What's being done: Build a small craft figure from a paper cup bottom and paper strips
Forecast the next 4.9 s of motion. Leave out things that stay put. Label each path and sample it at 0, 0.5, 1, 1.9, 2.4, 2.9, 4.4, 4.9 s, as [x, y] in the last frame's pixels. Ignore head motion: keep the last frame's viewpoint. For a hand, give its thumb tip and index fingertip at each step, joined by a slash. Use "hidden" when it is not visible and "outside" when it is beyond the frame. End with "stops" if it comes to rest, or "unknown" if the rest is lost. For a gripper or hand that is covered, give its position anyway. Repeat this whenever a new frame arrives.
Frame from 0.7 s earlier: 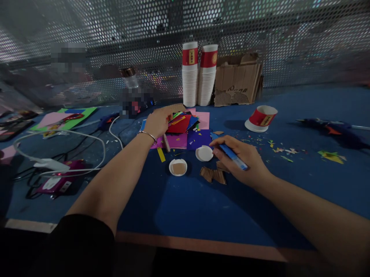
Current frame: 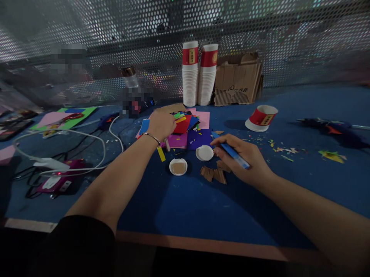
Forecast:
blue marker pen: [232, 152] [233, 152] [233, 153] [233, 153] [233, 153] [230, 155] [252, 138] [246, 140]
yellow paper strip: hidden hidden hidden [179, 117] [180, 115] [182, 115] [212, 131] [211, 136]
left hand: [175, 121]/[171, 126] [176, 120]/[174, 122] [176, 122]/[175, 123] [177, 121]/[176, 125] [174, 117]/[176, 114] [178, 114]/[179, 109] [192, 124]/[191, 112] [177, 120]/[178, 110]
right hand: [217, 149]/[213, 147] [218, 148]/[214, 147] [217, 149]/[212, 148] [217, 150]/[213, 148] [217, 150]/[213, 147] [217, 151]/[211, 147] [230, 134]/[232, 129] [226, 139]/[228, 131]

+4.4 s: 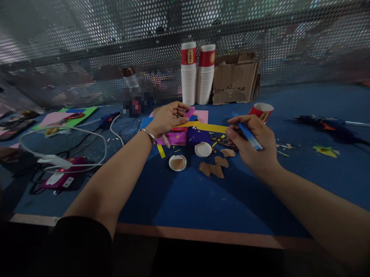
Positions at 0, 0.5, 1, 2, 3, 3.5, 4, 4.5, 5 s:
blue marker pen: [247, 134] [241, 136] [240, 137] hidden [204, 141] [213, 158] stops
yellow paper strip: [209, 128] [209, 132] [208, 133] [190, 128] [186, 141] [185, 138] [171, 126] [180, 136] [194, 148]
small dark thread snips: hidden hidden hidden hidden hidden hidden [230, 143] [231, 142] [225, 135]
bunch of colored paper strips: [184, 116] [175, 117] [168, 121] stops
left hand: [191, 122]/[190, 110] [176, 119]/[178, 108] [207, 122]/[197, 132] [193, 129]/[189, 127] [191, 145]/[184, 140] [187, 137]/[182, 137] [175, 130]/[169, 126] [187, 138]/[178, 134] [197, 145]/[191, 143]
right hand: [227, 130]/[229, 125] [223, 135]/[225, 128] [222, 136]/[224, 128] unknown

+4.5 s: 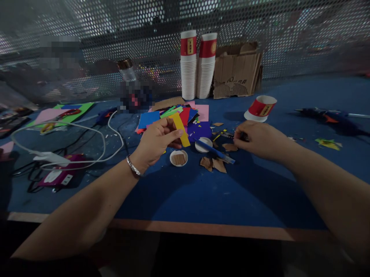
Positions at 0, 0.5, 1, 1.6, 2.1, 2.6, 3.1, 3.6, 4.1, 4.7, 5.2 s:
yellow paper strip: [181, 130] [195, 143] [209, 154] [215, 161] [205, 159] [199, 154] [199, 152] [200, 147] [197, 153] [203, 158] [199, 153]
small dark thread snips: [232, 136] [227, 129] [218, 145] [218, 147] [220, 145] [221, 144] [221, 145] [221, 143] [223, 142] [221, 144] [220, 141]
left hand: [188, 132]/[179, 129] [198, 139]/[192, 138] [216, 148]/[205, 150] [221, 156]/[213, 155] [211, 154]/[206, 152] [209, 152]/[205, 152] [208, 153]/[204, 153] [210, 148]/[201, 151] [210, 149]/[199, 148] [218, 156]/[203, 154] [208, 148]/[192, 145]
right hand: [236, 139]/[239, 142] [223, 131]/[224, 131] [214, 146]/[212, 149] [213, 149]/[213, 155] [215, 148]/[214, 154] [217, 147]/[215, 152] [218, 147]/[217, 153] [217, 147]/[218, 155] [218, 143]/[218, 151] [216, 147]/[218, 156] [215, 142]/[217, 148]

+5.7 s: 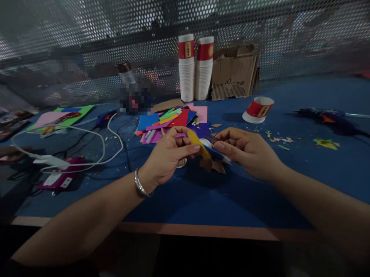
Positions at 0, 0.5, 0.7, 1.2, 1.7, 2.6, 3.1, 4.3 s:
yellow paper strip: [198, 144] [193, 137] [193, 137] [193, 137] [194, 137] [195, 138] [195, 139] [202, 148]
small dark thread snips: [217, 141] [218, 145] [218, 144] [219, 145] [219, 145] [219, 146] [219, 146] [218, 149]
left hand: [205, 147]/[193, 136] [192, 134]/[189, 134] [192, 134]/[189, 134] [193, 135]/[191, 134] [195, 137]/[191, 135] [196, 137]/[192, 135] [197, 138]/[193, 137] [206, 148]/[204, 147]
right hand: [211, 144]/[215, 148] [210, 149]/[214, 149] [211, 148]/[215, 150] [210, 149]/[214, 150] [210, 148]/[214, 151] [211, 148]/[214, 152] [212, 148]/[213, 153] [210, 151]/[214, 158]

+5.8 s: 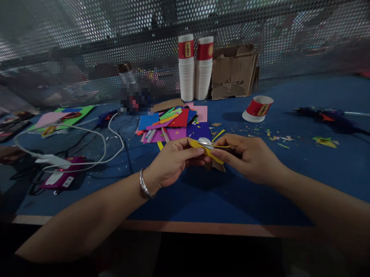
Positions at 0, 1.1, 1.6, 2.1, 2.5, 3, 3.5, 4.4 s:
yellow paper strip: [206, 151] [209, 154] [209, 154] [209, 153] [207, 151] [194, 139] [196, 137] [188, 138]
small dark thread snips: [219, 148] [218, 148] [218, 148] [218, 147] [224, 130] [232, 129] [238, 123] [222, 127]
left hand: [209, 150]/[206, 149] [212, 153]/[208, 150] [211, 153]/[208, 150] [212, 152]/[207, 150] [209, 150]/[205, 148] [194, 136]/[190, 136] [194, 135]/[189, 136] [191, 138]/[186, 128]
right hand: [210, 152]/[215, 157] [209, 151]/[218, 159] [210, 150]/[217, 159] [210, 149]/[215, 157] [217, 133]/[221, 142] [223, 132]/[230, 132] [227, 126]/[233, 127] [213, 135]/[221, 131]

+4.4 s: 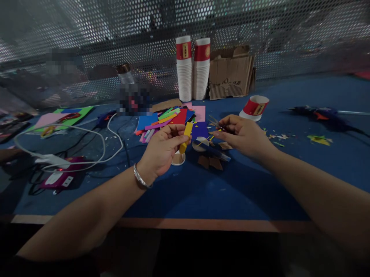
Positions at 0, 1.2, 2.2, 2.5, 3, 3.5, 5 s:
yellow paper strip: [186, 137] [190, 142] [193, 137] [191, 139] [203, 149] [201, 149] [206, 148]
small dark thread snips: [219, 126] [237, 117] [209, 142] [216, 132] [217, 130] [213, 141] [213, 138]
left hand: [189, 137]/[184, 128] [192, 139]/[187, 133] [195, 134]/[187, 133] [194, 135]/[186, 134] [206, 148]/[196, 147] [206, 146]/[192, 147] [214, 150]/[197, 141]
right hand: [210, 134]/[218, 130] [227, 118]/[229, 128] [198, 156]/[203, 154] [202, 141]/[208, 146] [204, 139]/[209, 144] [205, 136]/[215, 150] [205, 141]/[217, 153]

